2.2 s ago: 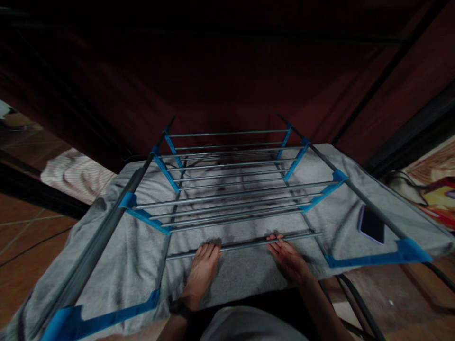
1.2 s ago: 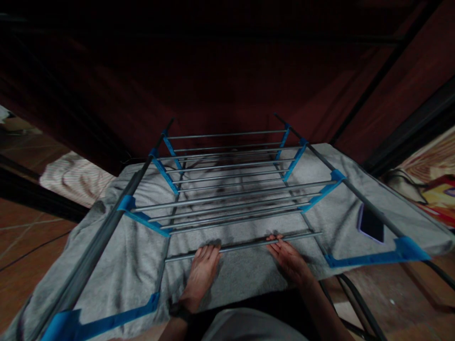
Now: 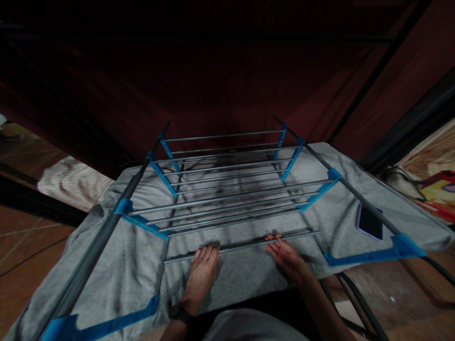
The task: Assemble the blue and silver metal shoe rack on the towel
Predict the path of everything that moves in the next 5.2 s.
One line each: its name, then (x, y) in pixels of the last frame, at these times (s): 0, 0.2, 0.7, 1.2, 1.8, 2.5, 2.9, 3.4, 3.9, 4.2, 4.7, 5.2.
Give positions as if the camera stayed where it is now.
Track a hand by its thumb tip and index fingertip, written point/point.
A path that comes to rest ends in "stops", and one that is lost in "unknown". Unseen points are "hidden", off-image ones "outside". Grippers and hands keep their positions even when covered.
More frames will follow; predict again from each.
left hand: (216, 257)/(220, 249) (217, 257)/(220, 249) (220, 258)/(220, 250) (220, 257)/(221, 250) (221, 258)/(220, 249) (220, 258)/(221, 249) (218, 257)/(220, 249) (219, 257)/(220, 250) (217, 257)/(220, 250) (215, 257)/(219, 250) (214, 257)/(218, 250) (203, 254)/(207, 246)
right hand: (279, 240)/(277, 237) (279, 240)/(278, 238) (281, 238)/(278, 235) (283, 237)/(280, 235) (281, 237)/(280, 237) (280, 238)/(279, 237) (280, 239)/(279, 236) (280, 238)/(279, 237) (280, 238)/(279, 236) (280, 238)/(278, 236) (298, 228)/(296, 227) (308, 229)/(306, 226)

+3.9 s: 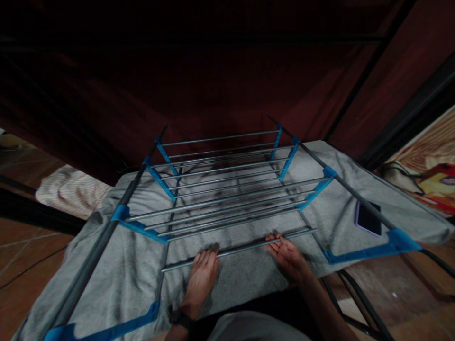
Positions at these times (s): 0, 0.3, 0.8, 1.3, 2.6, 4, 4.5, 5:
left hand: (217, 260)/(219, 252) (215, 260)/(219, 253) (214, 260)/(218, 253) (203, 257)/(206, 250) (194, 257)/(197, 247) (214, 259)/(217, 251) stops
right hand: (279, 237)/(278, 236) (280, 238)/(278, 235) (297, 227)/(295, 226) (307, 228)/(305, 225) (307, 226)/(307, 229) (304, 227)/(304, 227) stops

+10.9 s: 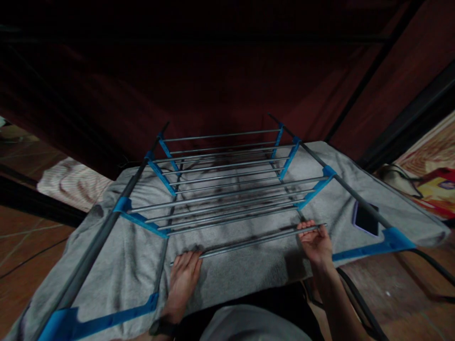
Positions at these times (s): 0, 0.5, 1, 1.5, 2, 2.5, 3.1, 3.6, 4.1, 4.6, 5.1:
silver metal rod: (249, 243) (246, 245) (243, 250) (246, 248) (240, 244) (240, 243) (246, 244) (246, 246) (243, 244) stops
left hand: (199, 261)/(203, 254) (186, 266)/(184, 261) (176, 268)/(177, 264) (192, 273)/(193, 267) (188, 274)/(191, 267) (200, 266)/(200, 259) (216, 264)/(215, 255) (218, 263)/(219, 256) (210, 265)/(212, 257) (188, 268)/(191, 259) (174, 264)/(174, 258)
right hand: (320, 223)/(315, 224) (321, 219)/(324, 218) unknown

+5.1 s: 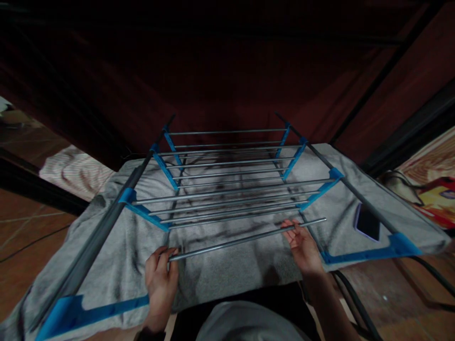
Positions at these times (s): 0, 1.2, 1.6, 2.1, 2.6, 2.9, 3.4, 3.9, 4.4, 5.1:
silver metal rod: (247, 239) (247, 243) (245, 244) (244, 245) (241, 245) (239, 244) (238, 242) (237, 245) (236, 245) (231, 242)
left hand: (175, 258)/(176, 251) (181, 260)/(185, 252) (192, 259)/(190, 255) (196, 264)/(193, 259) (194, 263)/(188, 260) (191, 261)/(187, 257) (187, 257)/(182, 248) (188, 258)/(184, 253) (184, 258)/(181, 253) (184, 257)/(188, 250)
right hand: (294, 225)/(294, 222) (309, 227)/(315, 228) (305, 227)/(313, 226) (312, 228)/(316, 227) unknown

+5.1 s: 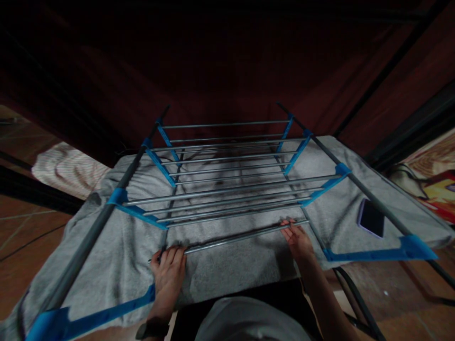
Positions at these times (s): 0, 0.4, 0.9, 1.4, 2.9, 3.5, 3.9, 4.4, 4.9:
silver metal rod: (231, 241) (231, 239) (240, 237) (242, 240) (191, 175) (228, 245) (235, 251) (228, 249) (228, 248)
left hand: (183, 256)/(187, 249) (187, 257)/(191, 249) (203, 252)/(206, 245) (213, 255)/(217, 247) (212, 257)/(217, 244) (228, 267)/(234, 260) (224, 257)/(226, 252) (216, 257)/(218, 253) (215, 258)/(216, 252)
right hand: (291, 224)/(292, 222) (292, 221)/(293, 226) (277, 229)/(278, 227) (259, 239)/(258, 235) (253, 231)/(246, 223) (243, 250)/(236, 241) (243, 255)/(238, 248) (278, 236)/(272, 224) (295, 229)/(296, 219)

